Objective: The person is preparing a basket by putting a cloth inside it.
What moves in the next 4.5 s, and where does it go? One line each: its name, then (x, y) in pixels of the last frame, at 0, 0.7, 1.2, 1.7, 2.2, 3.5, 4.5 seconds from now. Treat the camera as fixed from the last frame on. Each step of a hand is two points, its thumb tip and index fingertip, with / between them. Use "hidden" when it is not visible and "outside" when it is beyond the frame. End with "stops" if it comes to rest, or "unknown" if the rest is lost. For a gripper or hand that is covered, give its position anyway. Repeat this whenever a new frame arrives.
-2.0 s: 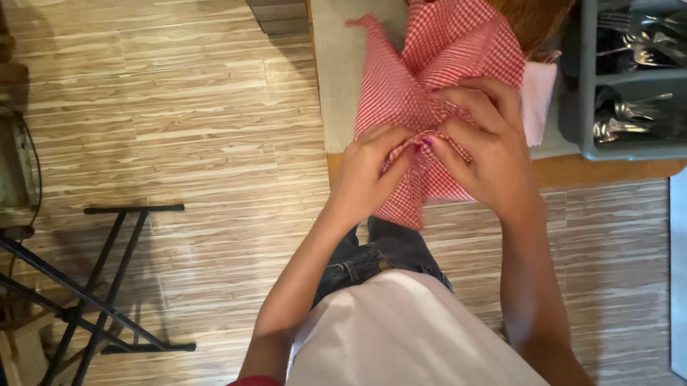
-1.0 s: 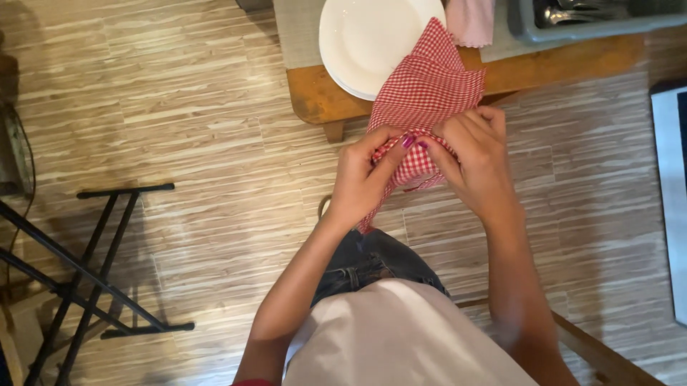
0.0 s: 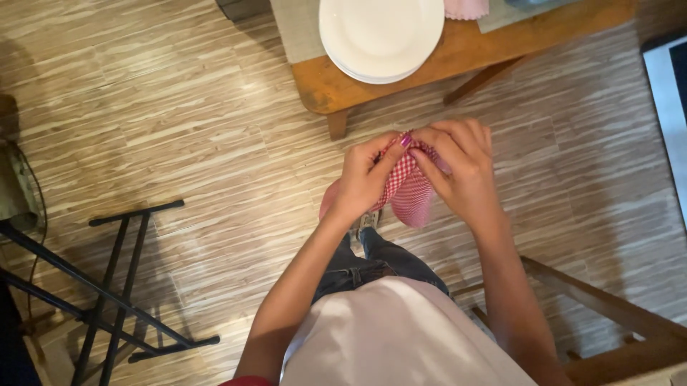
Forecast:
red and white checkered cloth: (404, 180) (377, 159) (383, 164) (396, 143) (367, 132) (422, 116) (422, 123)
left hand: (402, 143)/(409, 139) (366, 137)/(389, 132) (372, 142)/(381, 140) (370, 137)/(378, 123) (333, 133)/(334, 104) (382, 107)/(385, 94) (384, 123)/(393, 99)
right hand: (413, 150)/(420, 134) (396, 141)/(400, 133) (386, 134)/(390, 126) (404, 138)/(398, 115) (401, 111)/(399, 106) (399, 110)/(402, 96) (407, 110)/(408, 95)

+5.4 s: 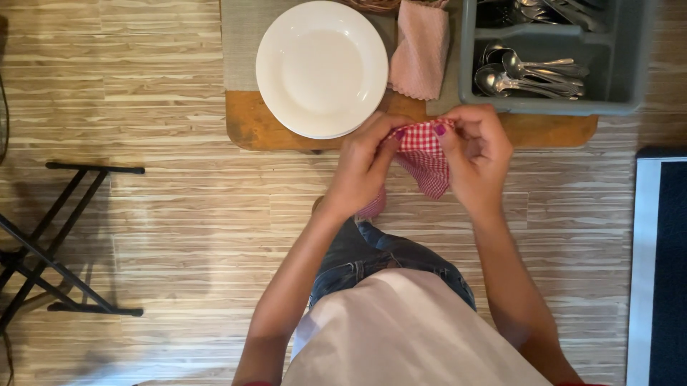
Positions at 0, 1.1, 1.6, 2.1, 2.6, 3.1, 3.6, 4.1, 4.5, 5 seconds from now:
red and white checkered cloth: (419, 155) (419, 163) (424, 161) (424, 161) (432, 167) (433, 154) (438, 144) (415, 159) (440, 157) (432, 150)
left hand: (395, 138)/(409, 121) (411, 138)/(428, 125) (408, 141)/(433, 124) (427, 155)/(427, 124) (417, 144)/(428, 121) (411, 142)/(423, 125) (396, 146)/(411, 123) (398, 144)/(410, 137) (380, 141)/(394, 120) (397, 147)/(387, 143)
right hand: (437, 131)/(443, 120) (444, 128)/(457, 132) (439, 135)/(457, 133) (439, 134)/(451, 126) (435, 137)/(440, 126) (455, 131)/(465, 119) (478, 114)/(480, 104) (423, 154)/(428, 138) (470, 123)/(471, 124) (457, 132)/(462, 126)

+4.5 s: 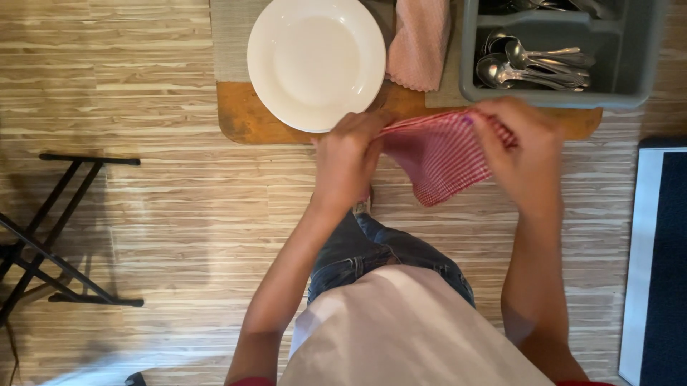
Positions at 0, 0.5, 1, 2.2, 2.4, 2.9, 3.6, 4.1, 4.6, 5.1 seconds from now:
red and white checkered cloth: (440, 152) (431, 145) (400, 145) (416, 131) (410, 142) (400, 143) (402, 136) (403, 142) (409, 127) (411, 138)
left hand: (379, 136)/(393, 114) (397, 142)/(386, 139) (400, 158)/(385, 140) (395, 125)/(387, 130) (396, 127)/(389, 127) (394, 124)/(390, 124) (393, 138)/(398, 124) (389, 134)/(394, 124) (381, 140)/(395, 121) (396, 145)/(405, 136)
right hand: (471, 117)/(472, 118) (457, 126)/(463, 120) (416, 136)/(422, 130) (435, 103)/(437, 108) (416, 116)/(435, 101) (415, 135)/(404, 114) (408, 146)/(409, 119) (397, 160)/(401, 146) (418, 146)/(419, 135) (410, 163)/(412, 145)

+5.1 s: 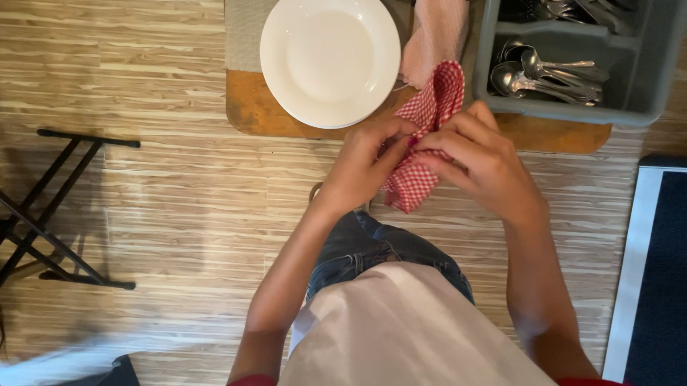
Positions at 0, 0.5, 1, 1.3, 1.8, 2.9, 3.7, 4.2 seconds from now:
red and white checkered cloth: (423, 134) (421, 136) (423, 127) (423, 120) (396, 152) (407, 146) (408, 161) (403, 176)
left hand: (407, 140)/(416, 132) (412, 132)/(421, 124) (398, 164)/(421, 113) (409, 151)/(424, 104) (373, 142)/(386, 108) (384, 144)/(402, 128) (412, 138)/(409, 133) (407, 129)/(407, 100)
right hand: (420, 159)/(424, 142) (410, 171)/(415, 151) (416, 139)/(427, 128) (411, 133)/(425, 127) (414, 149)/(429, 132) (437, 143)/(444, 130) (418, 138)/(424, 131) (423, 121)/(438, 133)

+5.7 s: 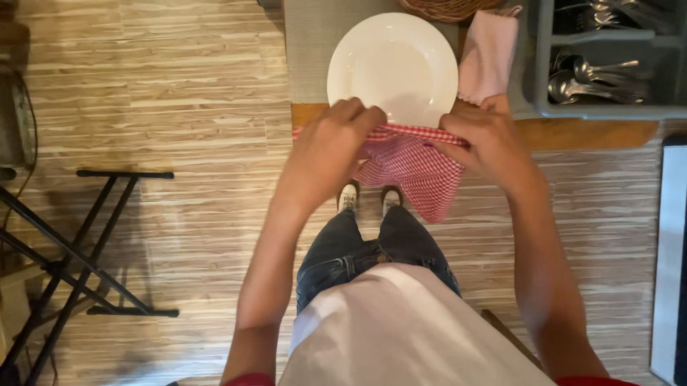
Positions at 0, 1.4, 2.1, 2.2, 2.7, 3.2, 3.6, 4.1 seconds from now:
red and white checkered cloth: (410, 163) (426, 177) (413, 176) (414, 177) (414, 150) (441, 137) (436, 164) (410, 140)
left hand: (362, 153)/(381, 119) (400, 142)/(406, 142) (380, 144)/(400, 149) (358, 140)/(385, 137) (395, 167)/(399, 159) (413, 153)/(440, 117) (452, 142)/(438, 139) (341, 126)/(352, 94)
right hand: (429, 142)/(439, 136) (423, 151)/(440, 141) (433, 163)/(445, 153) (451, 162)/(464, 148) (481, 138)/(502, 136) (513, 154)/(513, 127) (470, 152)/(472, 122) (441, 133)/(439, 99)

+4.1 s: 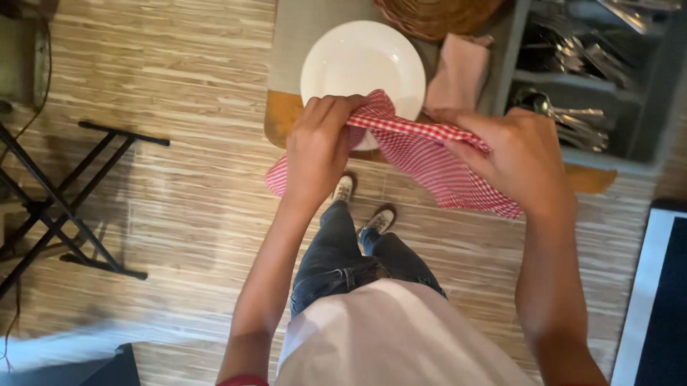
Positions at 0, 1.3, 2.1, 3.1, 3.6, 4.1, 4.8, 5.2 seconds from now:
red and white checkered cloth: (413, 150) (415, 63) (402, 84) (407, 61) (393, 61) (392, 43) (388, 47) (385, 60)
left hand: (349, 129)/(363, 100) (357, 101)/(374, 92) (434, 100)/(452, 78) (442, 64)/(446, 51) (464, 3)/outside outside/(480, 2) (477, 19)/(474, 29) (481, 17)/(485, 22)
right hand: (443, 148)/(445, 115) (461, 112)/(448, 93) (474, 106)/(494, 59) (525, 33)/outside (488, 26)/(488, 15) (497, 11)/outside (501, 8)/outside (505, 23)/(512, 8)

